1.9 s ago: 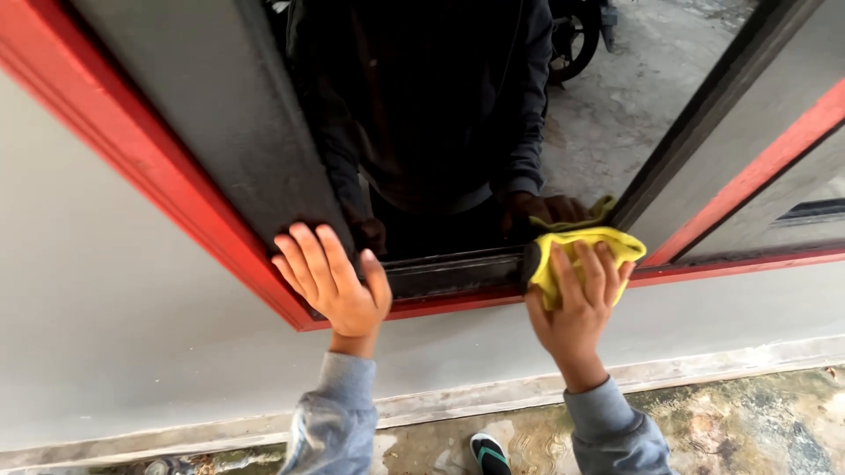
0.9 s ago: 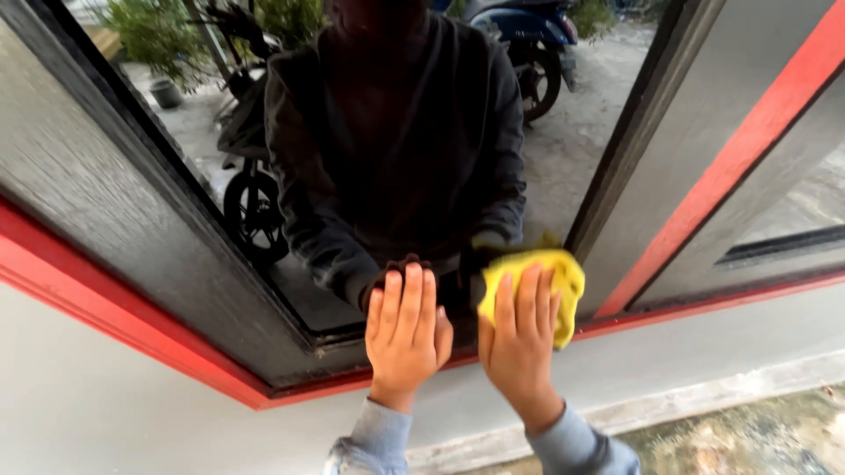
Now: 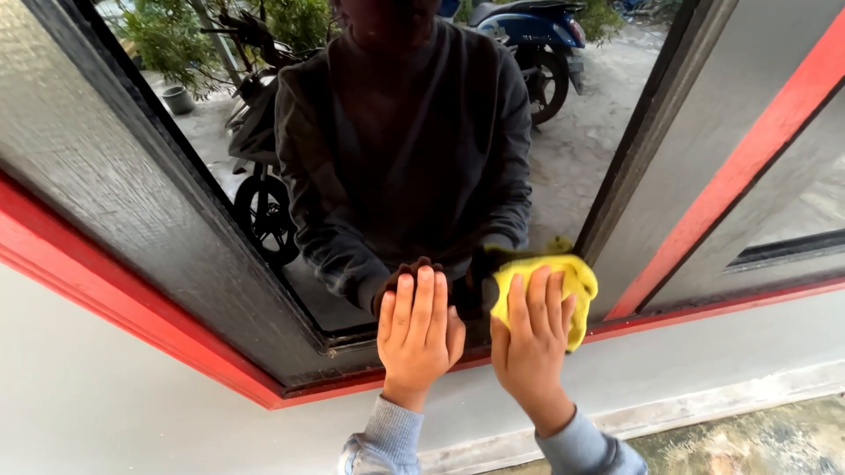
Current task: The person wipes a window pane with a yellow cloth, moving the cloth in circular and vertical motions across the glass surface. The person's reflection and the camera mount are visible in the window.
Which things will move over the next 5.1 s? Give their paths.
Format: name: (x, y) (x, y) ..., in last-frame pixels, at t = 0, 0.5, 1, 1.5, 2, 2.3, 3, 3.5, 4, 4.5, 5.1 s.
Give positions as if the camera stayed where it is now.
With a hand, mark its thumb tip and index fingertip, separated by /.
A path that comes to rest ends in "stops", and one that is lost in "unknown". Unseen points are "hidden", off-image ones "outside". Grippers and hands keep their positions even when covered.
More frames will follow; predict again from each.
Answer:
yellow cleaning cloth: (541, 298) (552, 270) (572, 222) (547, 291) (536, 271) (538, 301) (525, 327) (449, 348) (556, 328) (428, 355) (519, 337)
left hand: (449, 311)/(440, 277) (448, 311)/(444, 274) (445, 308)/(442, 276) (447, 312)/(443, 277) (448, 320)/(444, 284) (417, 341)/(402, 307) (345, 355)/(306, 336) (347, 355)/(309, 334) (347, 354)/(308, 336) (347, 353)/(308, 336) (335, 364)/(310, 338)
right hand: (497, 317)/(516, 277) (502, 295)/(526, 246) (519, 240)/(549, 187) (501, 308)/(522, 267) (476, 295)/(504, 249) (491, 333)/(507, 289) (480, 359)/(492, 318) (404, 380)/(408, 336) (519, 343)/(525, 317) (393, 381)/(387, 344) (472, 357)/(483, 317)

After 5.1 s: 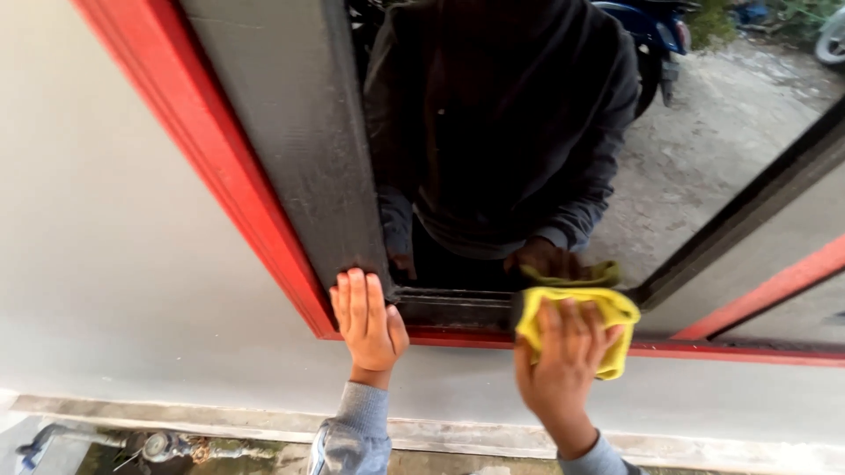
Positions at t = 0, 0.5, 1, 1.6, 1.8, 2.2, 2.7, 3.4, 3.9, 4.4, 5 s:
yellow cleaning cloth: (577, 329) (445, 320) (468, 322) (557, 327) (480, 319) (443, 331) (397, 326) (404, 332) (403, 322) (448, 321) (481, 331)
left hand: (389, 309)/(372, 279) (381, 318)/(367, 280) (382, 316)/(368, 282) (383, 313)/(369, 283) (384, 311)/(369, 281) (327, 305)/(297, 277) (326, 310)/(302, 280) (323, 309)/(299, 279) (324, 305)/(298, 277) (318, 305)/(289, 281) (357, 312)/(326, 289)
right hand: (522, 337)/(544, 301) (406, 327)/(401, 294) (435, 334)/(428, 300) (516, 337)/(525, 302) (440, 335)/(441, 304) (420, 353)/(400, 325) (369, 342)/(344, 315) (376, 350)/(355, 319) (370, 341)/(351, 311) (411, 334)/(406, 300) (446, 347)/(440, 316)

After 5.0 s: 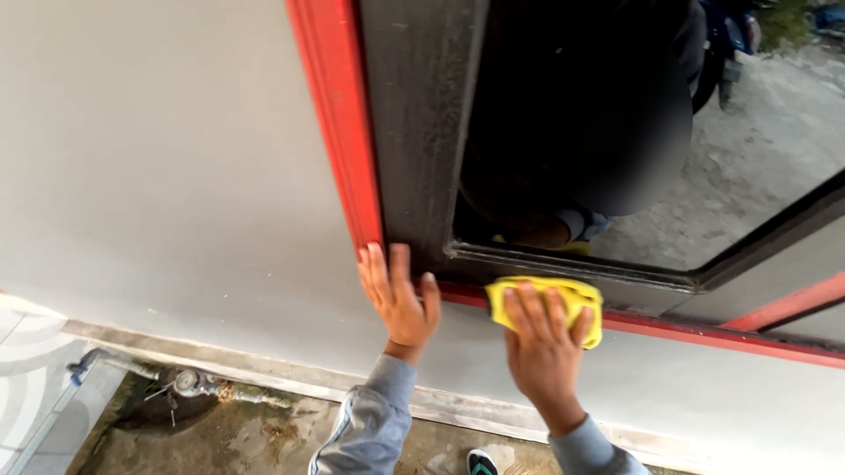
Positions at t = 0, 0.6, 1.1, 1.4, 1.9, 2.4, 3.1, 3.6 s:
yellow cleaning cloth: (545, 310) (607, 334) (620, 326) (673, 346) (678, 324) (724, 361) outside outside
left hand: (425, 276)/(398, 249) (513, 300)/(511, 269) (508, 300)/(506, 273) (507, 300)/(507, 272) (513, 300)/(514, 271) (560, 321)/(561, 279) outside outside
right hand: (506, 322)/(505, 291) (557, 349)/(570, 316) (569, 340)/(578, 308) (616, 353)/(645, 332) (610, 328)/(644, 301) (657, 363)/(699, 335) outside outside

